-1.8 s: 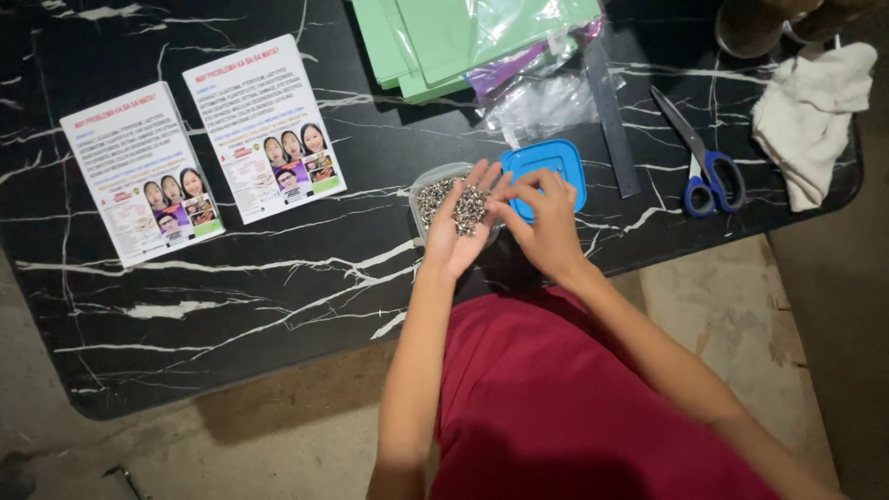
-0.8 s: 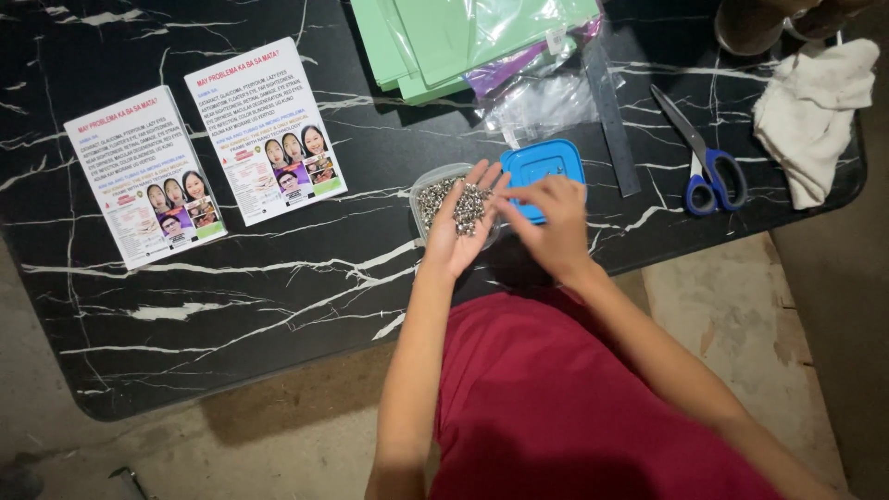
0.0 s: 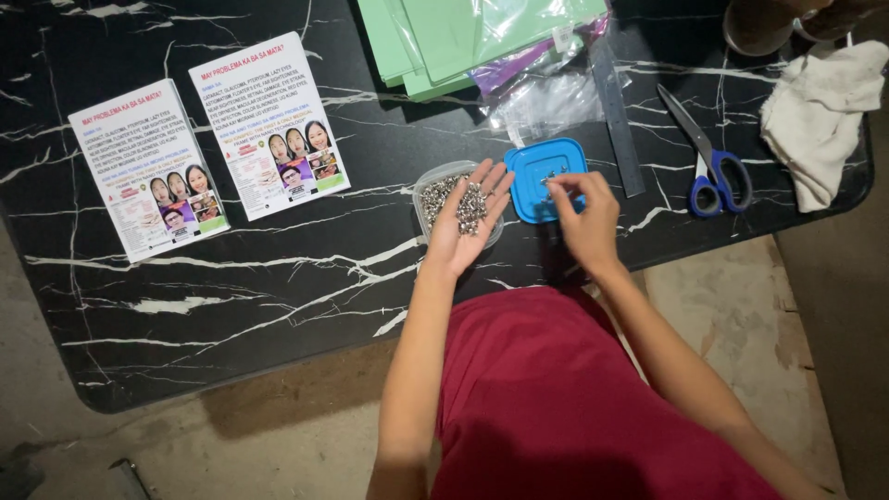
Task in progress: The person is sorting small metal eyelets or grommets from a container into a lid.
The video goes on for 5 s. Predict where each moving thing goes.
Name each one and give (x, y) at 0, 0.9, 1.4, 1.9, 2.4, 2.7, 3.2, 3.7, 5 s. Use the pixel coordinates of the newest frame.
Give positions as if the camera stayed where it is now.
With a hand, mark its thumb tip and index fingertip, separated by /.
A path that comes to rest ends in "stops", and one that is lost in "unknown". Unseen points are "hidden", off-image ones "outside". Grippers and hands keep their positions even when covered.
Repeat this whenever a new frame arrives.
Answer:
right hand: (551, 186)/(555, 181) (502, 207)/(506, 195) (505, 193)/(511, 187) (511, 199)/(518, 189) (494, 215)/(498, 202) (494, 209)/(496, 196) (542, 184)/(543, 181) (507, 207)/(511, 193) (536, 199)/(544, 193)

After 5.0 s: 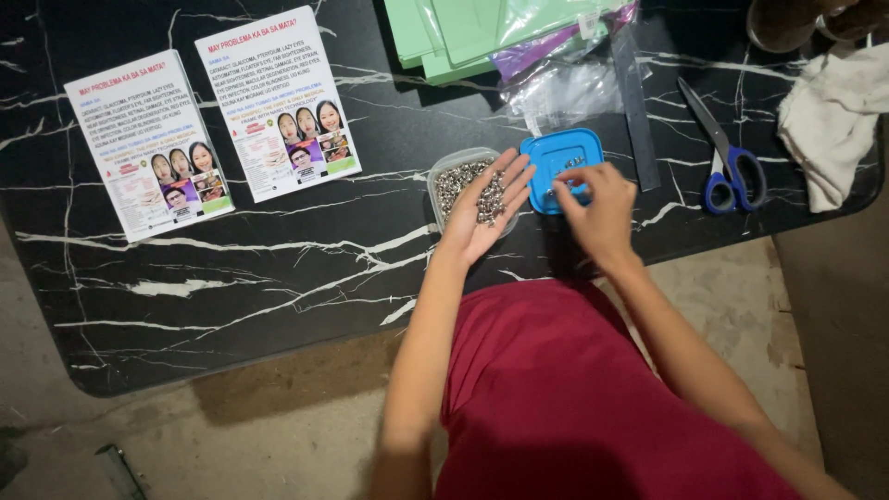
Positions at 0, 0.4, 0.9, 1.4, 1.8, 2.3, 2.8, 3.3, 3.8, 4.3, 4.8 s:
right hand: (552, 188)/(561, 182) (520, 215)/(525, 201) (520, 210)/(525, 201) (565, 184)/(570, 179) (507, 218)/(515, 200) (550, 191)/(556, 178) (512, 210)/(516, 194) (544, 186)/(548, 172) (540, 184)/(547, 175) (525, 185)/(528, 172) (511, 181)/(519, 171)

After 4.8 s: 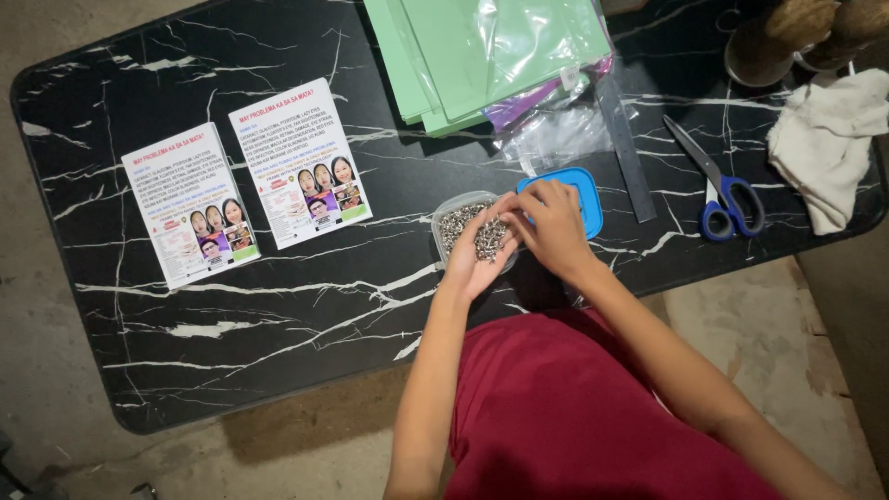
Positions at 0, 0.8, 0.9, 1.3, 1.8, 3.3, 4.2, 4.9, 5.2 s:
right hand: (505, 217)/(512, 207) (509, 233)/(516, 220) (506, 238)/(512, 224) (553, 220)/(560, 209) (503, 235)/(510, 225) (509, 220)/(512, 206) (505, 220)/(502, 204) (558, 216)/(563, 211) (571, 211)/(576, 206)

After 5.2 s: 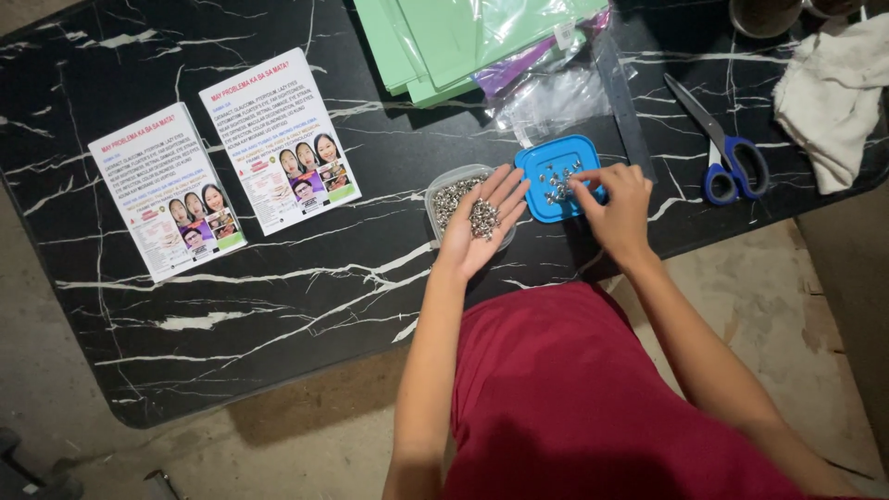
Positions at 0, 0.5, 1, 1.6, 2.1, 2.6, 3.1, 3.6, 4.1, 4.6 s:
right hand: (570, 187)/(576, 182) (506, 217)/(510, 202) (540, 198)/(547, 192) (507, 234)/(514, 219) (520, 217)/(522, 201) (510, 209)/(515, 198) (505, 226)/(509, 211) (492, 229)/(499, 211) (539, 197)/(547, 188) (507, 226)/(518, 215)

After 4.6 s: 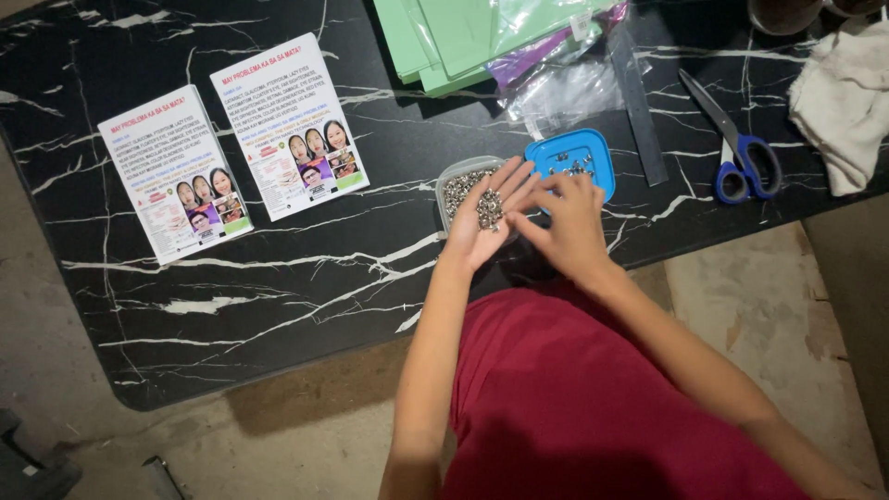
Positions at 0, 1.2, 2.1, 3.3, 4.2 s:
right hand: (514, 221)/(525, 210) (559, 187)/(564, 180) (544, 209)/(547, 195) (508, 224)/(519, 210) (502, 227)/(515, 215)

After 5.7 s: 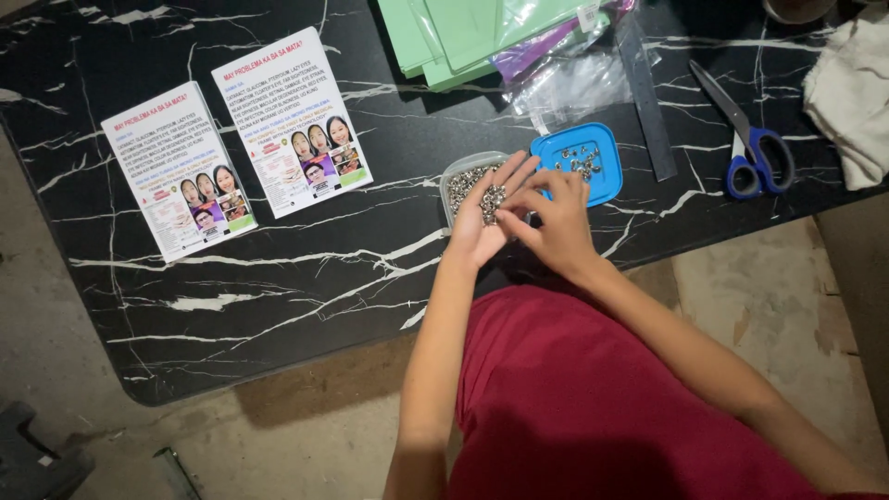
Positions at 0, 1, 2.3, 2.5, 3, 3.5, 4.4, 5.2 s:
handful of small metal eyelets: (492, 203) (490, 203) (498, 208) (511, 201) (542, 205) (535, 221) (522, 211) (514, 164)
left hand: (490, 170)/(523, 152) (488, 171)/(521, 152) (495, 177)/(528, 153) (507, 171)/(542, 147) (540, 177)/(575, 151) (525, 191)/(552, 157) (518, 179)/(543, 141) (499, 133)/(527, 103)
right hand: (504, 217)/(514, 205) (524, 207)/(533, 198) (528, 230)/(539, 214) (516, 237)/(524, 223) (557, 237)/(564, 226) (611, 208)/(616, 197) (538, 244)/(546, 229) (626, 171)/(629, 156)

